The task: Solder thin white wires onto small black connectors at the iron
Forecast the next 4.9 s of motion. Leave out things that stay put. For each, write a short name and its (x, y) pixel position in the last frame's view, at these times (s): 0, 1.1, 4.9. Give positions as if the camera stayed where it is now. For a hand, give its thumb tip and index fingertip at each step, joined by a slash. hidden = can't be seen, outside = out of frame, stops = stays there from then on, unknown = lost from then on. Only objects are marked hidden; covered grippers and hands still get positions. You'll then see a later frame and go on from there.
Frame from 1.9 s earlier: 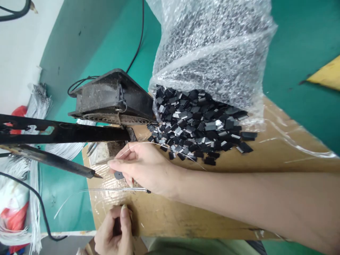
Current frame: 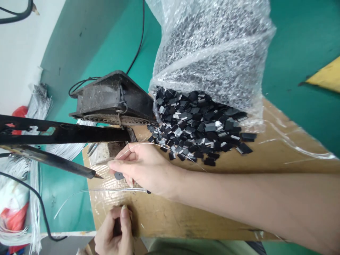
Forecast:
right hand: (105, 166)/(116, 165) (112, 162)/(121, 164) (166, 201)/(174, 213)

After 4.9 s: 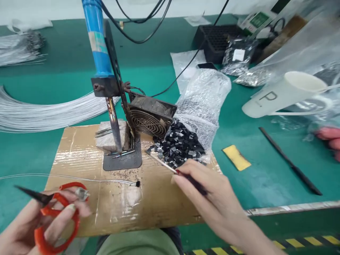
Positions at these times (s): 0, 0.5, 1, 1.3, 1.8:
thin silver solder wire: hidden (209, 171) (203, 167) (208, 153) (210, 155)
red and blue screwdriver: (180, 174) (167, 156) (163, 153) (162, 154) (161, 149)
right hand: (176, 177)/(176, 187) (165, 156)/(165, 162) (161, 153)/(163, 161) (156, 152)/(170, 169) (149, 151)/(175, 165)

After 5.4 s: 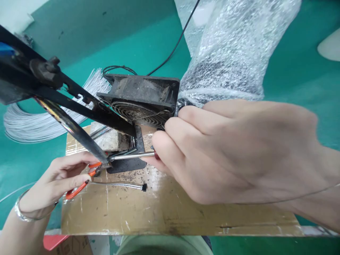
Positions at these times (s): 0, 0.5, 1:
thin silver solder wire: hidden (245, 214) (206, 228)
red-handled pliers: (88, 176) (96, 171) (97, 177)
red and blue screwdriver: (154, 154) (156, 157) (158, 160)
left hand: (92, 170)/(97, 162) (98, 172)/(108, 164) (98, 177)/(111, 172)

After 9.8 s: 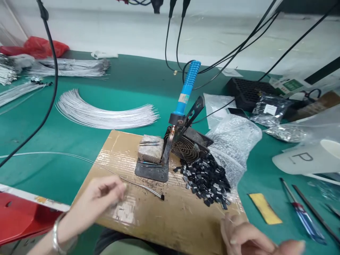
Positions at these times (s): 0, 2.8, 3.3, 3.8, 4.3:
thin silver solder wire: hidden hidden (195, 231) (199, 224) hidden
pair of thin white wires: hidden (85, 98) (92, 164) (94, 161) (101, 163)
left hand: (129, 184)/(119, 200) (85, 105)/(84, 107) (109, 197)/(107, 204) (118, 189)/(113, 196) (135, 191)/(134, 197)

